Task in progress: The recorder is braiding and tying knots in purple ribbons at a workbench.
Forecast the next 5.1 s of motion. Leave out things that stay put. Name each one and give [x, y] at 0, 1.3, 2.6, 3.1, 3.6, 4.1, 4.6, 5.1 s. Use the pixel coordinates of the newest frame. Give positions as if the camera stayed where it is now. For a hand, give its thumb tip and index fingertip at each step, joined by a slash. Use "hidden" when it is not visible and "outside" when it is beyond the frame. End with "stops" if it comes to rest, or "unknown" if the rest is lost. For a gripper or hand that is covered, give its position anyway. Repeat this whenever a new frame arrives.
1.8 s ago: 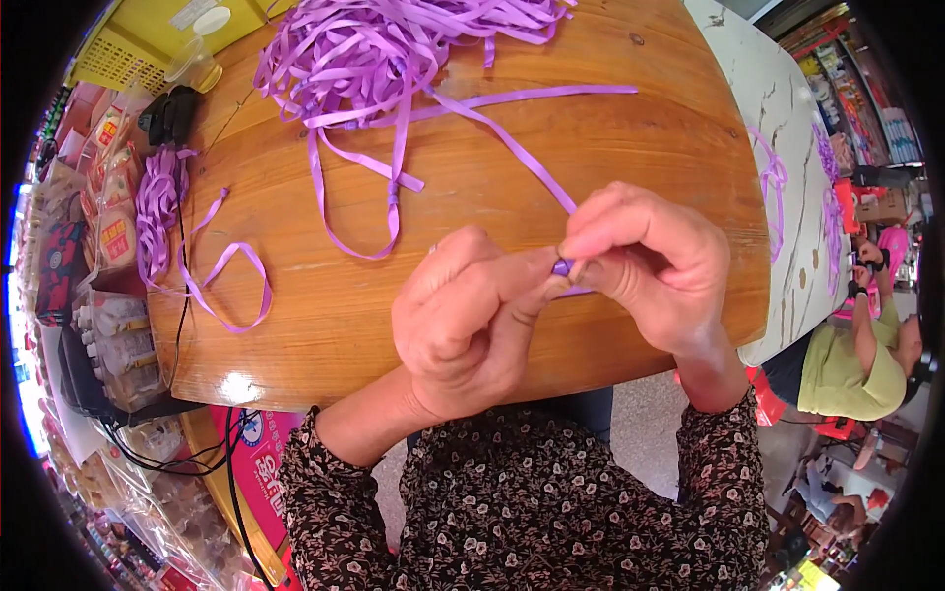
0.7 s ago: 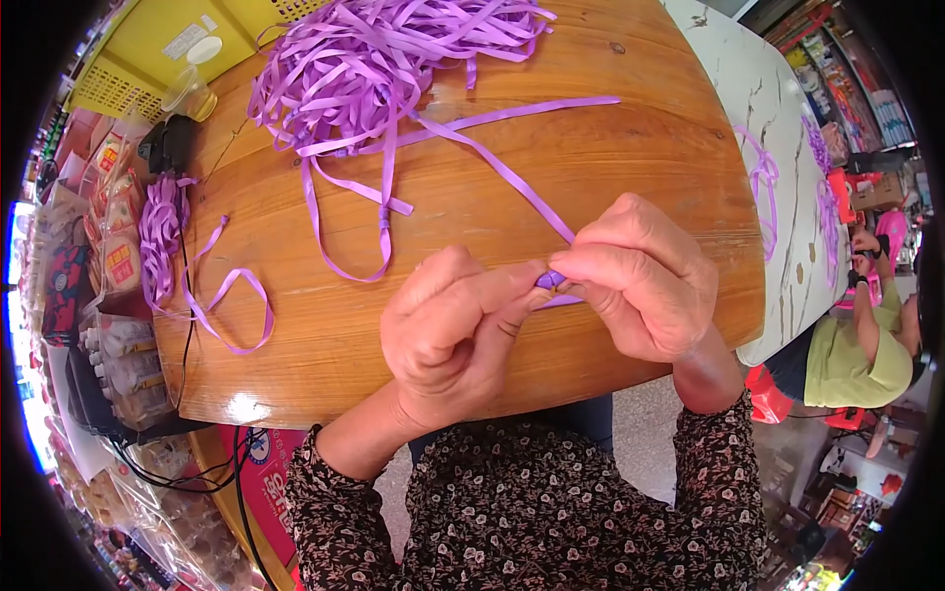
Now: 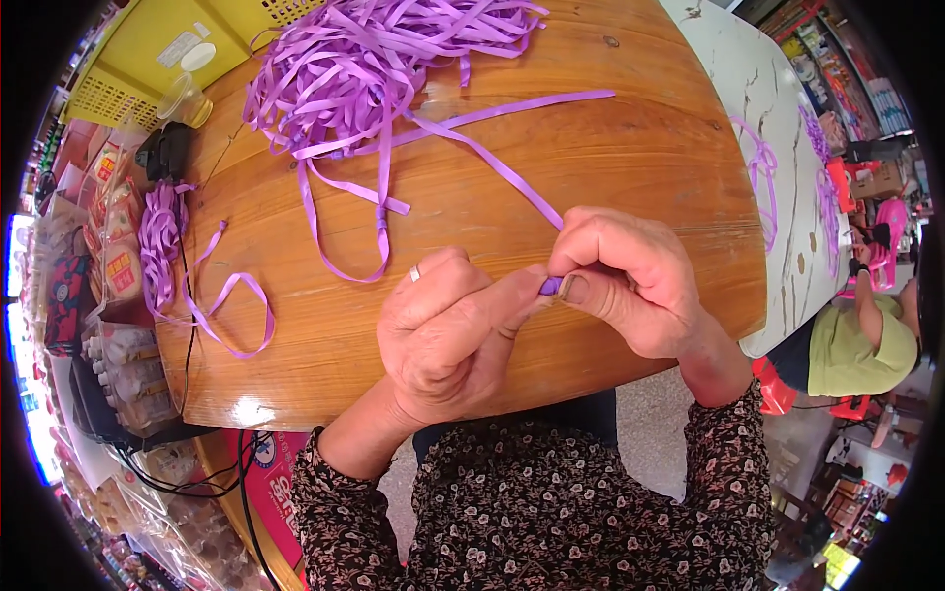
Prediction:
purple ribbon with bead clasp: [551, 285] [521, 244] [609, 209] [568, 278] [563, 262] [589, 255] [598, 259] [595, 274]
left hand: [531, 298]/[533, 274] [512, 249]/[517, 239] [508, 216]/[513, 165] [359, 182]/[375, 150] [418, 182]/[410, 136] [551, 260]/[569, 240] [573, 267]/[577, 251] [580, 296]/[592, 272]
right hand: [553, 292]/[567, 278] [541, 264]/[545, 215] [526, 293]/[537, 246] [592, 311]/[569, 294] [656, 251]/[659, 226] [621, 263]/[620, 248] [622, 263]/[623, 248] [618, 298]/[627, 277]

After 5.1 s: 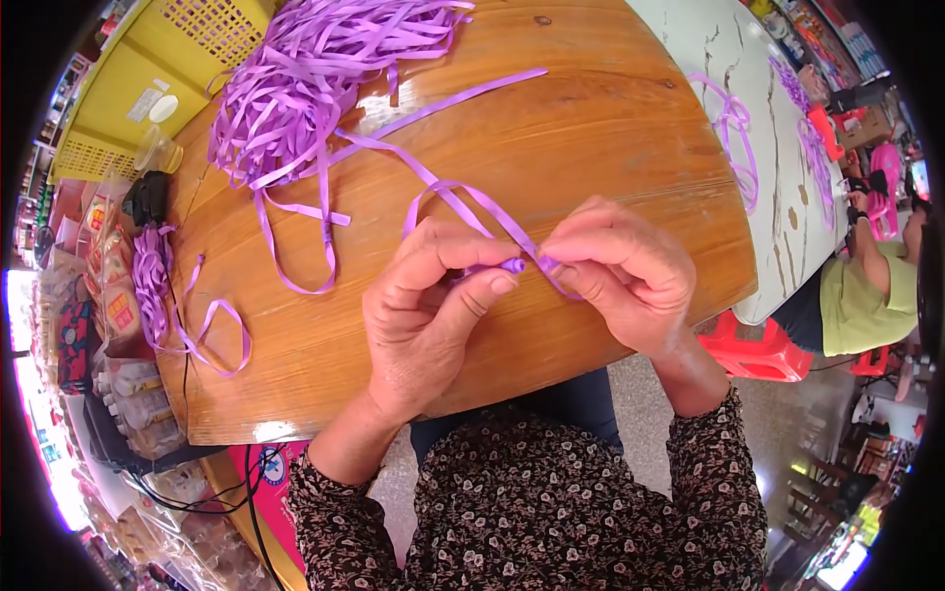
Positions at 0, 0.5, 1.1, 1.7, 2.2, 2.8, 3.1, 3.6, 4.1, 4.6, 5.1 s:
purple ribbon with bead clasp: [517, 254] [531, 265] [535, 269] [531, 275] [531, 276] [527, 263] [531, 267] [525, 260] [524, 267] [530, 283] [531, 276]
left hand: [507, 279]/[511, 252] [520, 284]/[519, 256] [518, 288]/[523, 259] [514, 286]/[515, 266] [520, 297]/[519, 280] [509, 278]/[511, 255] [510, 285]/[519, 255] [517, 280]/[525, 256] [506, 283]/[512, 262] [490, 324]/[504, 282] [498, 343]/[514, 298]
right hand: [551, 276]/[549, 251] [547, 282]/[544, 257] [547, 285]/[547, 259] [543, 288]/[540, 268] [534, 291]/[538, 277] [535, 296]/[515, 241] [534, 286]/[532, 242] [541, 275]/[535, 250] [534, 284]/[533, 250] [541, 294]/[536, 272] [537, 288]/[546, 313]

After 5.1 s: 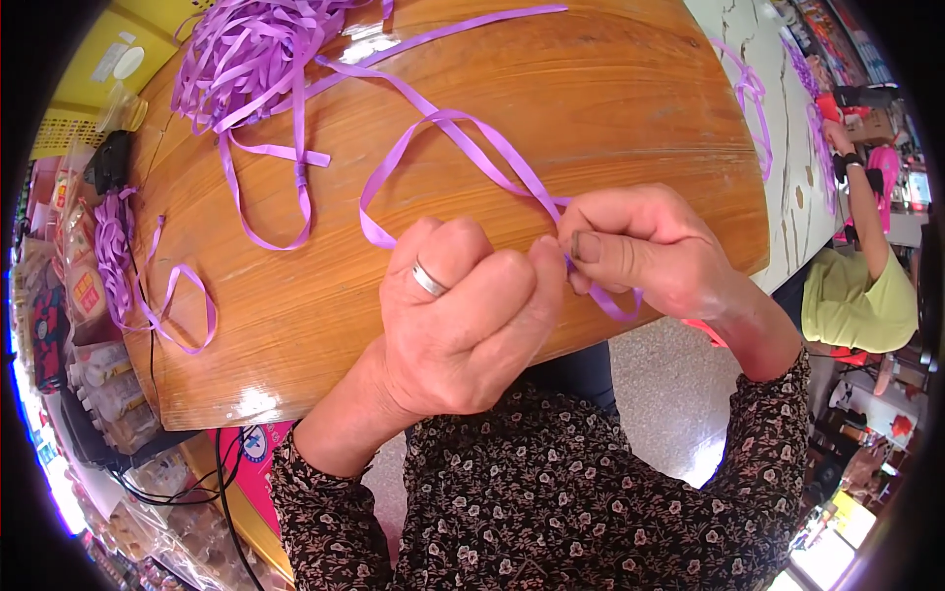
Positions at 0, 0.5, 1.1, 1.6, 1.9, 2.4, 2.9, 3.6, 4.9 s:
purple ribbon with bead clasp: [561, 229] [540, 226] [553, 256] [538, 215] [528, 212] [523, 201] [709, 112] [709, 35] [749, 98]
purple ribbon with bead clasp: [301, 177] [301, 177] [301, 177] [301, 177] [301, 177] [301, 177] [301, 177] [301, 177] [375, 52]
left hand: [514, 310]/[542, 256] [535, 238]/[537, 216] [513, 306]/[544, 250] [531, 240]/[535, 222] [517, 209]/[532, 217] [500, 184]/[525, 198] [448, 184]/[445, 121] [496, 184]/[504, 170] [412, 135]/[411, 116]
right hand: [573, 245]/[576, 276] [564, 251]/[565, 199] [565, 292]/[580, 266] [575, 204]/[579, 294] [601, 174]/[594, 258] [619, 157]/[604, 197] [837, 68]/[813, 78] [715, 40]/[719, 26] [504, 29]/[480, 28]

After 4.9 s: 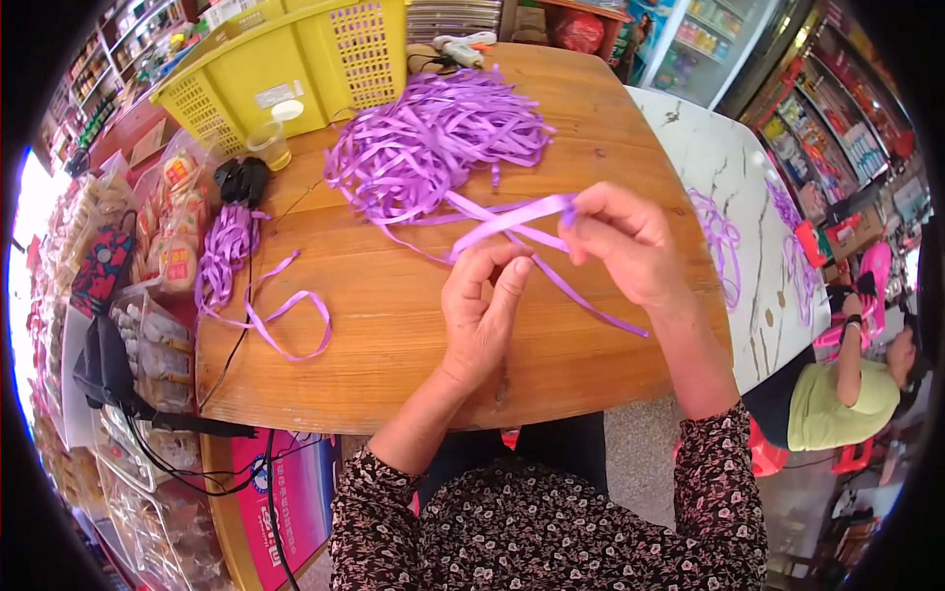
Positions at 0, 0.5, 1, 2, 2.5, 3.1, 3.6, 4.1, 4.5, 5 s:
purple ribbon with bead clasp: [517, 217] [531, 265] [526, 292] [555, 291] [558, 267] [563, 275] [572, 270] [564, 264] [563, 271] [563, 275]
left hand: [524, 262]/[523, 253] [500, 248]/[522, 242] [402, 253]/[432, 262] [508, 214]/[511, 193] [557, 258]/[561, 257] [566, 272]/[568, 270] [567, 262]/[568, 255] [573, 265]/[572, 255] [560, 263]/[564, 262] [565, 279]/[565, 280]
right hand: [578, 227]/[569, 224] [575, 276]/[571, 281] [636, 270]/[632, 266] [592, 257]/[592, 245] [599, 247]/[598, 233] [587, 282]/[585, 258] [596, 278]/[583, 266] [581, 267]/[576, 249] [576, 275]/[571, 254] [587, 297]/[578, 271]

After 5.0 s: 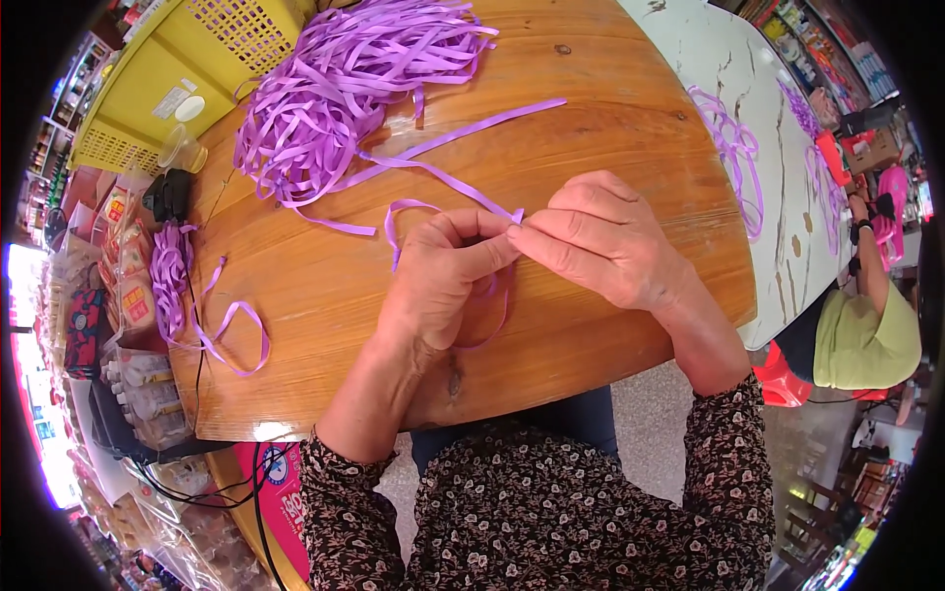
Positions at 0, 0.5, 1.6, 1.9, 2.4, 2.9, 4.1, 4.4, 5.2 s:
purple ribbon with bead clasp: [512, 226] [518, 225] [525, 221] [521, 222] [534, 224] [515, 268] [522, 239] [523, 223] [455, 216]
left hand: [514, 233]/[517, 231] [521, 225]/[520, 226] [519, 234]/[520, 219] [517, 234]/[517, 222] [524, 244]/[522, 217] [525, 240]/[530, 225] [500, 226]/[504, 224] [471, 206]/[476, 204] [272, 162]/[260, 142]
right hand: [546, 255]/[522, 226] [547, 232]/[547, 200] [552, 210]/[548, 196] [549, 227]/[545, 217] [557, 208]/[557, 208] [540, 253]/[527, 208] [538, 242]/[535, 203] [539, 225]/[533, 199] [638, 127]/[630, 114]

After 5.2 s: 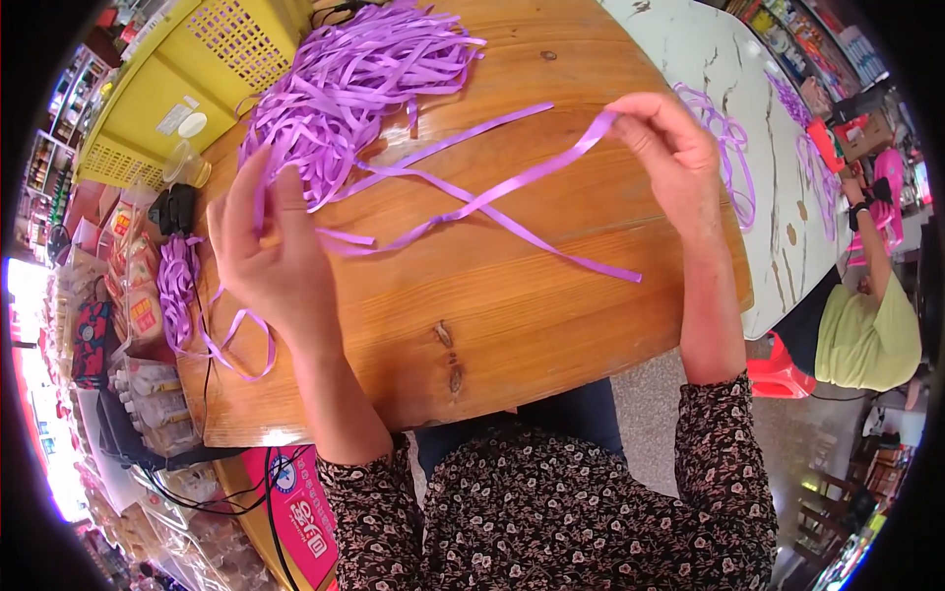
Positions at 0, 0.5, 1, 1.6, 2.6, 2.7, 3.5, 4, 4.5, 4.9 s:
purple ribbon with bead clasp: [447, 219] [521, 212] [501, 214] [515, 201] [502, 214] [505, 218] [508, 230] [506, 222] [516, 225] [516, 227]
left hand: [276, 173]/[264, 155] [513, 223]/[515, 205] [484, 213]/[489, 210] [496, 220]/[494, 204] [499, 224]/[503, 219] [499, 227]/[504, 222] [511, 231]/[509, 229] [511, 226]/[506, 223] [508, 235]/[505, 223] [516, 240]/[512, 226]
right hand: [620, 125]/[611, 114] [542, 204]/[536, 182] [543, 212]/[532, 203] [552, 212]/[527, 194] [521, 233]/[507, 203] [523, 237]/[509, 209] [525, 230]/[506, 193] [534, 224]/[531, 217] [535, 215]/[528, 215] [539, 216]/[528, 215]

